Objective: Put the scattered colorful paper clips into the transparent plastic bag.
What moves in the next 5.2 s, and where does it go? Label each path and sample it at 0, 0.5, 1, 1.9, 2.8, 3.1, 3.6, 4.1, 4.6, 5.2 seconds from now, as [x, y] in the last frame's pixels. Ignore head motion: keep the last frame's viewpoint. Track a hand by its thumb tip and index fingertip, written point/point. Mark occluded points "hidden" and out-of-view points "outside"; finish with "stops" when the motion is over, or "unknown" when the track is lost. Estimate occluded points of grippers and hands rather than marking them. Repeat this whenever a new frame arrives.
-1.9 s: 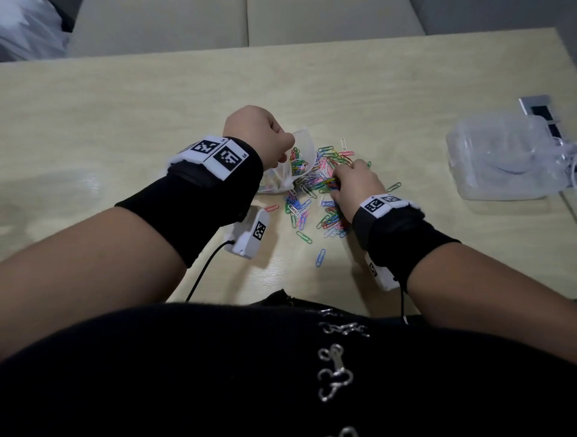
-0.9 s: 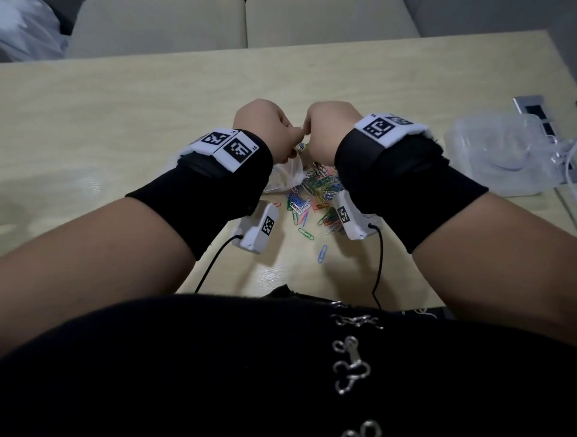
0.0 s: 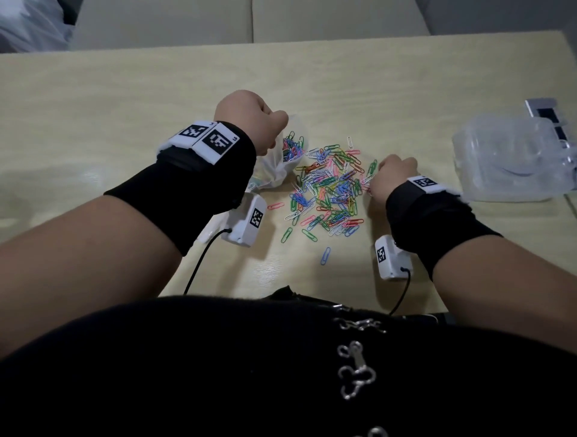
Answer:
transparent plastic bag: [279, 159] [281, 158] [291, 162] [285, 157] [260, 139] [270, 147] [295, 158] [292, 166] [279, 163] [273, 158]
bunch of colorful paper clips: [335, 178] [325, 184] [351, 158] hidden hidden hidden hidden hidden hidden hidden
bunch of colorful paper clips: hidden hidden hidden hidden [291, 182] [317, 182] [332, 136] [307, 140] hidden hidden
left hand: [276, 116]/[280, 132] [277, 117]/[280, 130] [289, 132]/[293, 144] [285, 116]/[287, 132] [257, 90]/[256, 103] [268, 99]/[269, 114] [297, 125]/[299, 134] [294, 125]/[298, 138] [282, 120]/[283, 137] [266, 115]/[270, 127]
right hand: [381, 180]/[384, 172] [324, 192]/[333, 176] [353, 162]/[352, 159] [338, 118]/[332, 121] [284, 197]/[292, 168] [329, 177]/[322, 175] [325, 134]/[327, 130] [310, 124]/[306, 120] [349, 226]/[381, 214] [316, 255]/[339, 250]

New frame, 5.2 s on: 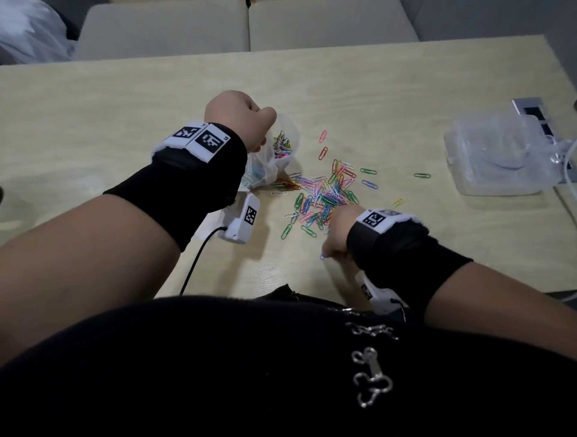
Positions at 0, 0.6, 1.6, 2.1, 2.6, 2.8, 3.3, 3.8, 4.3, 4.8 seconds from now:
transparent plastic bag: [272, 155] [270, 150] [282, 165] [278, 164] [258, 137] [245, 130] [246, 128] [265, 136] [271, 156] [278, 166]
bunch of colorful paper clips: [326, 198] [315, 192] [317, 135] [293, 139] hidden hidden hidden hidden hidden hidden
left hand: [265, 114]/[269, 126] [265, 107]/[267, 119] [289, 124]/[291, 138] [282, 119]/[286, 136] [242, 90]/[246, 108] [231, 79]/[235, 97] [228, 83]/[231, 98] [249, 89]/[253, 107] [265, 109]/[266, 129] [279, 123]/[277, 139]
right hand: [315, 250]/[337, 246] [303, 206]/[334, 173] [302, 125]/[308, 129] [306, 121]/[298, 105] [327, 130]/[332, 126] [319, 146]/[329, 143] [268, 167]/[273, 150] [300, 204]/[295, 190] [319, 208]/[320, 180] [312, 230]/[329, 171]

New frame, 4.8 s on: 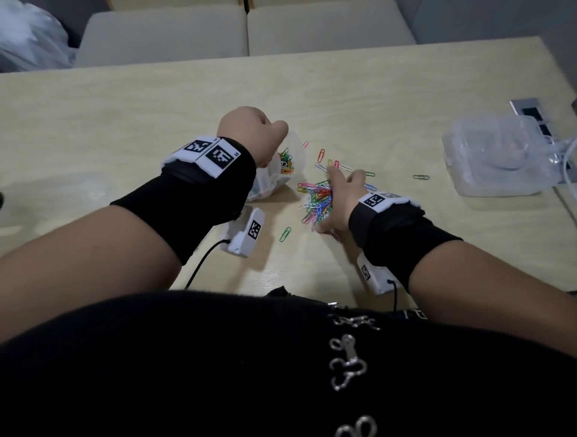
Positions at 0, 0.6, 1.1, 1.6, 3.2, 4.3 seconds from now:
bunch of colorful paper clips: [321, 198] [336, 187] [303, 150] hidden hidden hidden
left hand: [276, 126]/[274, 143] [282, 128]/[285, 139] [290, 134]/[293, 145] [279, 126]/[283, 139] [286, 131]/[293, 137] [277, 126]/[281, 136]
right hand: [311, 233]/[327, 174] [343, 185]/[338, 184] [303, 153]/[305, 160] [355, 141]/[344, 136] [305, 145]/[304, 142] [355, 201]/[369, 187]

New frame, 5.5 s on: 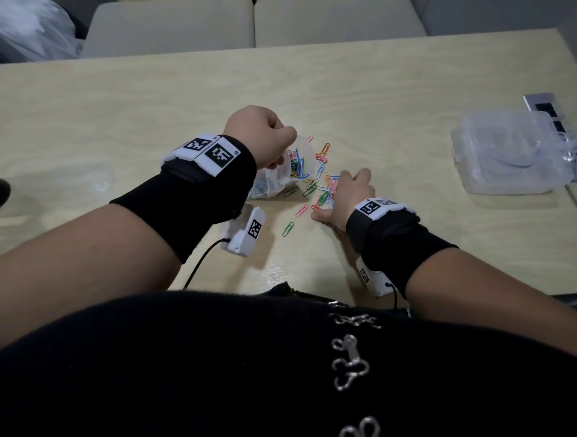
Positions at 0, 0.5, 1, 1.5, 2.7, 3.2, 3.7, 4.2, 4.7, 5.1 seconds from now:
transparent plastic bag: [282, 173] [285, 168] [288, 167] [278, 165] [260, 156] [274, 166] [273, 165] [278, 171] [274, 169] [274, 166]
bunch of colorful paper clips: [329, 194] [337, 181] [319, 142] hidden hidden hidden hidden hidden hidden hidden
bunch of colorful paper clips: hidden hidden hidden hidden [336, 184] [320, 189] [328, 182] [302, 149] [290, 151] hidden
left hand: [285, 135]/[286, 146] [289, 136]/[292, 142] [294, 133]/[297, 124] [282, 123]/[283, 114] [249, 106]/[254, 112] [276, 126]/[279, 128] [280, 130]/[281, 125] [285, 132]/[287, 124] [275, 125]/[278, 122] [272, 124]/[275, 124]
right hand: [313, 212]/[344, 188] [344, 181]/[342, 182] [316, 138]/[317, 137] [314, 116]/[298, 116] [283, 237]/[277, 220] [303, 209]/[327, 167] [341, 181]/[328, 179] [299, 144]/[299, 136] [300, 140]/[278, 135] [330, 231]/[358, 203]

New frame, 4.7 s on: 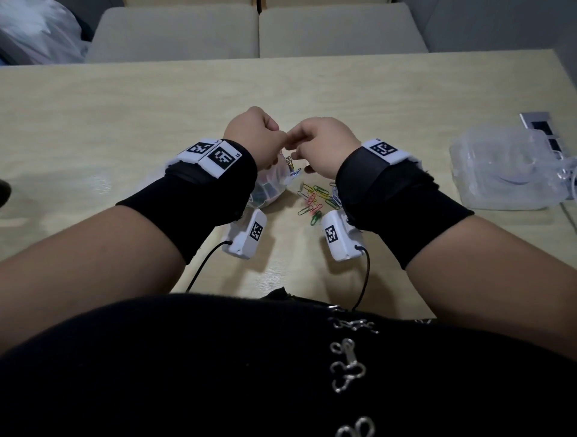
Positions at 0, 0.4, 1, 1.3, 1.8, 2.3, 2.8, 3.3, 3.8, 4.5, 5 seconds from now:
transparent plastic bag: [275, 180] [275, 177] [272, 179] [271, 178] [274, 177] [273, 188] [262, 170] [263, 165] [267, 172] [273, 176] [283, 180]
bunch of colorful paper clips: hidden [333, 207] [324, 199] [327, 195] [341, 189] hidden hidden hidden hidden hidden hidden
bunch of colorful paper clips: hidden hidden hidden hidden hidden hidden hidden [335, 194] [335, 194] [325, 198] [345, 186]
left hand: [278, 137]/[280, 134] [274, 136]/[277, 136] [273, 140]/[276, 139] [275, 139]/[278, 138] [279, 137]/[280, 132] [287, 146]/[289, 137] [257, 127]/[260, 126] [259, 123]/[262, 124] [263, 130]/[267, 131] [272, 137]/[276, 139] [284, 142]/[286, 136]
right hand: [302, 152]/[280, 146] [329, 242]/[357, 215] [313, 217]/[339, 188] [338, 196]/[338, 195] [342, 190]/[346, 196] [288, 171]/[300, 166] [334, 160]/[325, 154] [282, 220]/[291, 202] [312, 262]/[307, 251] [322, 205]/[331, 191] [348, 184]/[340, 187]

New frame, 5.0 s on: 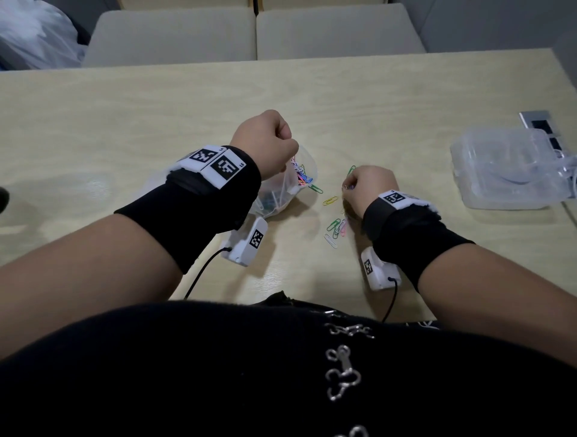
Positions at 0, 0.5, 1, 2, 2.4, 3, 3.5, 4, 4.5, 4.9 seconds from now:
bunch of colorful paper clips: hidden hidden [340, 223] [341, 219] [337, 204] [337, 201] [304, 169] hidden hidden hidden
bunch of colorful paper clips: hidden hidden hidden hidden hidden hidden [333, 202] [333, 202] [330, 196] [315, 195]
left hand: [286, 145]/[288, 139] [291, 143]/[291, 139] [276, 137]/[276, 137] [289, 145]/[289, 147] [290, 150]/[291, 151] [291, 144]/[291, 143] [297, 147]/[296, 144] [283, 141]/[283, 139] stops
right hand: [350, 186]/[341, 188] [301, 152]/[293, 149] [366, 168]/[369, 162] [339, 250]/[368, 218] [325, 225]/[353, 189] [350, 197]/[341, 198] [311, 156]/[305, 154] [338, 197]/[351, 181] [347, 198]/[357, 184] [317, 202]/[323, 187]

